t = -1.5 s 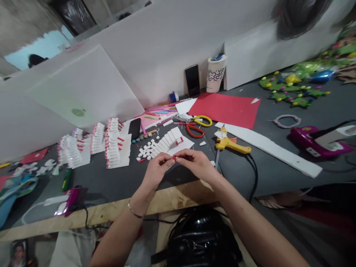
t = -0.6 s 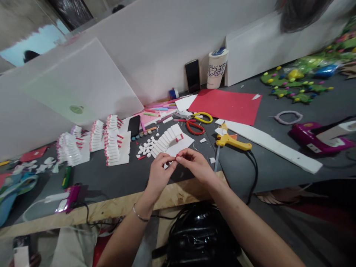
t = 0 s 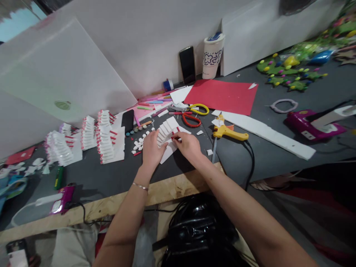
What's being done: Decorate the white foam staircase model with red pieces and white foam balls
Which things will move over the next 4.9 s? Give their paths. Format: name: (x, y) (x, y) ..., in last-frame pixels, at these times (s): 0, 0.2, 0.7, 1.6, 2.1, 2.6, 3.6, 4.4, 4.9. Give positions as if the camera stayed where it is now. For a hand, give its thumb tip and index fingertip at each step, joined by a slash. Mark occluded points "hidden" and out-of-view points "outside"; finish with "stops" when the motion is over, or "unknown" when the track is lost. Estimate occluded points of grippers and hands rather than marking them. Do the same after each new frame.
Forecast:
white foam staircase model: (169, 136) (169, 135) (168, 135) (169, 135) (168, 134) (167, 133) (161, 137) stops
small red stick piece: (175, 137) (174, 137) (172, 136) (171, 136) (172, 136) (172, 137) (171, 145) (173, 148) (174, 149)
yellow hot glue gun: (226, 132) (226, 132) (226, 132) (226, 132) (226, 132) (226, 132) (226, 132) (223, 125) (210, 149)
left hand: (166, 143)/(160, 131) (164, 141)/(161, 130) (165, 141)/(162, 131) (164, 141)/(162, 131) (164, 140)/(162, 131) (164, 141)/(159, 131) (172, 147)/(175, 144) (175, 149)/(175, 148) (176, 150)/(176, 147)
right hand: (174, 140)/(171, 139) (174, 140)/(170, 138) (171, 137)/(169, 138) (170, 137)/(169, 137) (173, 138)/(171, 137) (170, 139)/(171, 139) (169, 148)/(171, 151) (224, 132)/(224, 125) (203, 155)/(200, 157)

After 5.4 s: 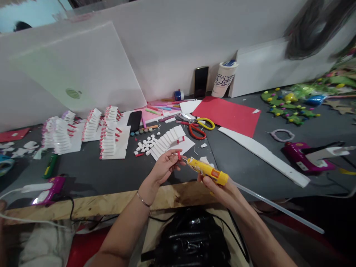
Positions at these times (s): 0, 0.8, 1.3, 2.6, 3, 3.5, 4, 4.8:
yellow hot glue gun: (209, 171) (210, 172) (209, 173) (210, 173) (216, 172) (204, 178) (207, 179) (206, 181)
left hand: (181, 156)/(182, 151) (182, 159)/(183, 156) (180, 158)/(184, 156) (180, 157)/(183, 156) (177, 154)/(175, 152) (174, 152)/(171, 155) (176, 155)/(174, 159) (180, 159)/(178, 158)
right hand: (200, 177)/(196, 177) (198, 178)/(197, 178) (196, 180)/(198, 179) (196, 180)/(199, 181) (202, 178)/(202, 177) (191, 184)/(194, 185) (192, 181)/(197, 187) (194, 183)/(199, 188)

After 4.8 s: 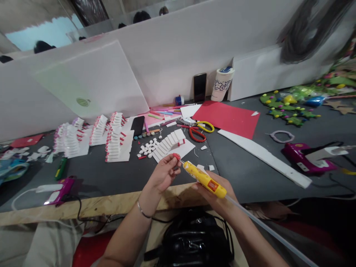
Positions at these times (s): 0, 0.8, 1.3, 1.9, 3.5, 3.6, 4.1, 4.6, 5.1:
small red stick piece: (177, 156) (174, 158) (176, 153) (182, 154) (167, 157) (162, 160) (173, 158) (179, 160) (182, 152)
yellow hot glue gun: (205, 180) (217, 178) (218, 180) (209, 183) (230, 162) (229, 154) (232, 155) stops
left hand: (180, 159)/(178, 159) (177, 162)/(176, 162) (179, 155)/(178, 158) (186, 154)/(186, 156) (170, 158)/(167, 161) (168, 160)/(164, 161) (175, 160)/(176, 158) (175, 161)/(178, 160) (169, 153)/(168, 146)
right hand: (193, 183)/(198, 188) (202, 183)/(199, 183) (203, 185)/(203, 180) (196, 185)/(202, 191) (218, 170)/(231, 174) (220, 162)/(225, 159) (198, 162)/(196, 163) (180, 161)/(179, 163) (182, 152)/(181, 154)

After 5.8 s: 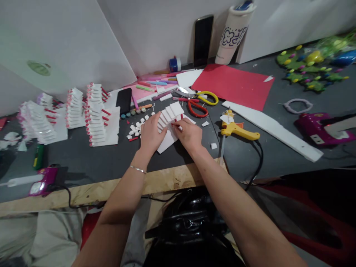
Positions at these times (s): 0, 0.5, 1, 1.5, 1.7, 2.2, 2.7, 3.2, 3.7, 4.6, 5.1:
white foam staircase model: (170, 123) (171, 122) (171, 123) (171, 123) (171, 123) (172, 126) (168, 129) (167, 132) (164, 134) (157, 141) (160, 150)
small red stick piece: (176, 125) (176, 124) (175, 124) (175, 125) (175, 125) (169, 130) stops
small red stick piece: (133, 139) (133, 139) (133, 139) (133, 139) (133, 139) (133, 139) (133, 139) (133, 139) (135, 145) (152, 161) (139, 142)
left hand: (166, 127)/(161, 113) (167, 127)/(161, 113) (167, 127)/(162, 114) (167, 128)/(162, 114) (167, 128)/(162, 115) (167, 129)/(161, 115) (153, 121)/(151, 116) (97, 181)/(107, 178) (132, 148)/(135, 145) (150, 166)/(154, 164) (138, 147)/(141, 144)
right hand: (174, 126)/(172, 126) (174, 125)/(172, 125) (173, 125)/(172, 125) (174, 125)/(171, 125) (173, 125)/(171, 125) (193, 124)/(189, 119) (192, 124)/(189, 121) (193, 119)/(192, 123) (189, 129)/(187, 128) (187, 159)/(185, 149) (191, 178)/(184, 167)

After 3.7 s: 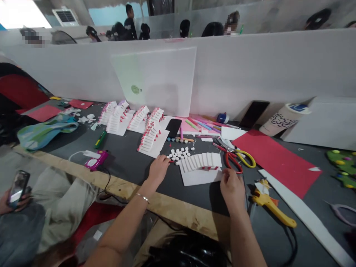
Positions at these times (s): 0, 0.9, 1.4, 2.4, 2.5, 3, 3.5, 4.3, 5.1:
white foam staircase model: (201, 168) (199, 173) (201, 183) (216, 173) (216, 173) (216, 173) (216, 173) (213, 173) (209, 171)
small red stick piece: (171, 162) (183, 186) (177, 163) (185, 167) (185, 168) (185, 168) (187, 165) (192, 154) (199, 219)
left hand: (168, 164)/(170, 163) (180, 189)/(183, 189) (174, 166)/(178, 165) (183, 169)/(184, 168) (183, 170)/(184, 169) (187, 169)/(185, 168) (190, 166)/(187, 164) (197, 155)/(193, 155) (203, 222)/(198, 216)
right hand: (224, 175)/(221, 172) (216, 202)/(215, 191) (214, 222)/(210, 208) (239, 180)/(234, 169) (235, 173)/(230, 161) (231, 172)/(227, 158) (226, 181)/(220, 169) (201, 208)/(194, 195) (206, 221)/(203, 216)

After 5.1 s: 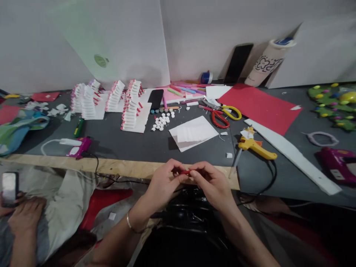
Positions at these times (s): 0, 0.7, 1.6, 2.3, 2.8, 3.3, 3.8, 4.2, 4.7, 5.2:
small red stick piece: (185, 172) (201, 180) (216, 163) (214, 166) (215, 169) (216, 175) (212, 165) (200, 160) (185, 149) (192, 160)
left hand: (188, 174)/(185, 171) (199, 183)/(202, 182) (212, 162)/(213, 165) (213, 166)/(213, 167) (211, 168)/(215, 169) (211, 179)/(215, 176) (211, 168)/(213, 165) (200, 159)/(204, 158) (182, 147)/(181, 151) (189, 158)/(189, 157)
right hand: (190, 172)/(189, 170) (208, 180)/(205, 182) (222, 170)/(219, 169) (218, 171)/(219, 174) (215, 172)/(213, 170) (215, 176)/(210, 178) (213, 168)/(208, 167) (202, 160)/(199, 164) unknown

